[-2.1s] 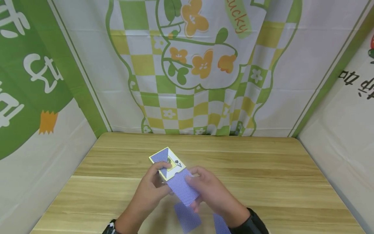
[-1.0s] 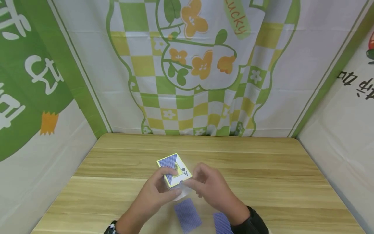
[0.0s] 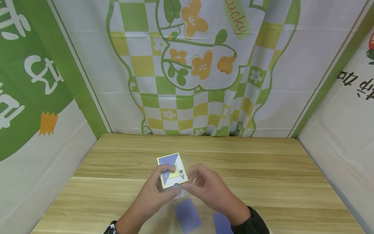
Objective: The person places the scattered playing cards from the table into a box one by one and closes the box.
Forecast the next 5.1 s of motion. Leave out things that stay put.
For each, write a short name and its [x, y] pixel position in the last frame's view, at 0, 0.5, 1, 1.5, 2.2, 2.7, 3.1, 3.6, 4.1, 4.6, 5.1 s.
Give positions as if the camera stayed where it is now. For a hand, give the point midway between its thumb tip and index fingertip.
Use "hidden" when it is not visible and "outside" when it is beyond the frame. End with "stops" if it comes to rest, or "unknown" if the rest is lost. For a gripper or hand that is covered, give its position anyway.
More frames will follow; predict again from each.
right hand: [180, 180] [181, 184] [181, 203] [195, 210] [198, 222] [199, 224] [201, 222] [203, 221] [204, 221] [205, 221] [214, 213]

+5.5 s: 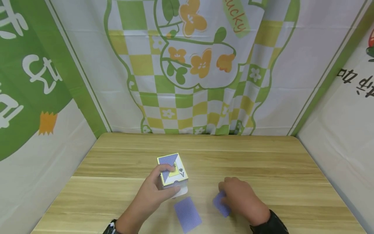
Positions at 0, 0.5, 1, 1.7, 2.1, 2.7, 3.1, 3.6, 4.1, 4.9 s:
playing card box: [173, 170] [173, 170] [173, 170] [173, 170] [173, 170] [175, 171] [175, 171] [175, 170] [178, 173] [184, 178]
blue-backed playing card: [224, 203] [223, 178] [211, 175] [189, 206] [189, 206] [187, 200] [187, 198] [186, 193] [186, 190] hidden
left hand: [172, 177] [172, 177] [172, 177] [172, 176] [174, 177] [174, 181] [173, 181] [174, 181] [175, 185] [182, 188]
right hand: [216, 196] [220, 178] [208, 173] [192, 202] [191, 203] [190, 194] [190, 193] [189, 190] [191, 187] [193, 186]

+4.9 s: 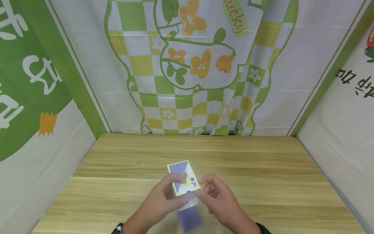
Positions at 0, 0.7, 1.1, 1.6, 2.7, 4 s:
playing card box: [184, 178] [176, 173] stops
blue-backed playing card: [189, 216] [189, 216] [189, 216] [189, 216] [191, 224] [192, 225]
left hand: [182, 188] [175, 183] stops
right hand: [193, 186] [188, 195] [187, 197] [182, 215] [183, 222] [186, 226]

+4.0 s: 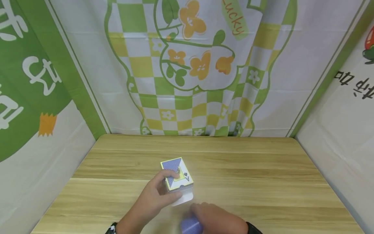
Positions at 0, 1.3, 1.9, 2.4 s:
playing card box: [177, 174] [175, 173] [173, 170] [169, 168]
blue-backed playing card: [192, 226] [194, 215] [190, 195] [186, 191]
left hand: [176, 184] [174, 182] [171, 181] [170, 179]
right hand: [185, 227] [198, 201] [199, 190] [193, 192]

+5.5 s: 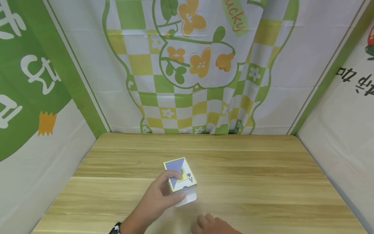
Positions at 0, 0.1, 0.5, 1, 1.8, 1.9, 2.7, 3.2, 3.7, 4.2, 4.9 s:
blue-backed playing card: hidden [198, 230] [209, 216] [203, 220] [206, 220] [206, 220] [208, 217] [218, 207] [222, 184] [218, 173] [192, 203]
thin stack of blue-backed playing cards: hidden hidden [201, 222] [196, 224] hidden hidden [206, 229] [213, 218] stops

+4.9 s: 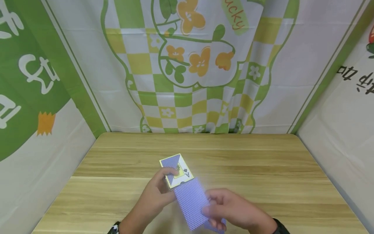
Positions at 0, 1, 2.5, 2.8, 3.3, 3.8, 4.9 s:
playing card box: [176, 171] [181, 175] [182, 176] stops
blue-backed playing card: [192, 203] [189, 195] hidden hidden hidden hidden hidden
thin stack of blue-backed playing cards: [214, 223] [214, 223] [214, 223] [214, 223] [213, 215] stops
left hand: [174, 182] [179, 186] stops
right hand: [199, 208] [193, 195] [204, 194] [207, 196] [207, 206] [206, 215] [203, 216]

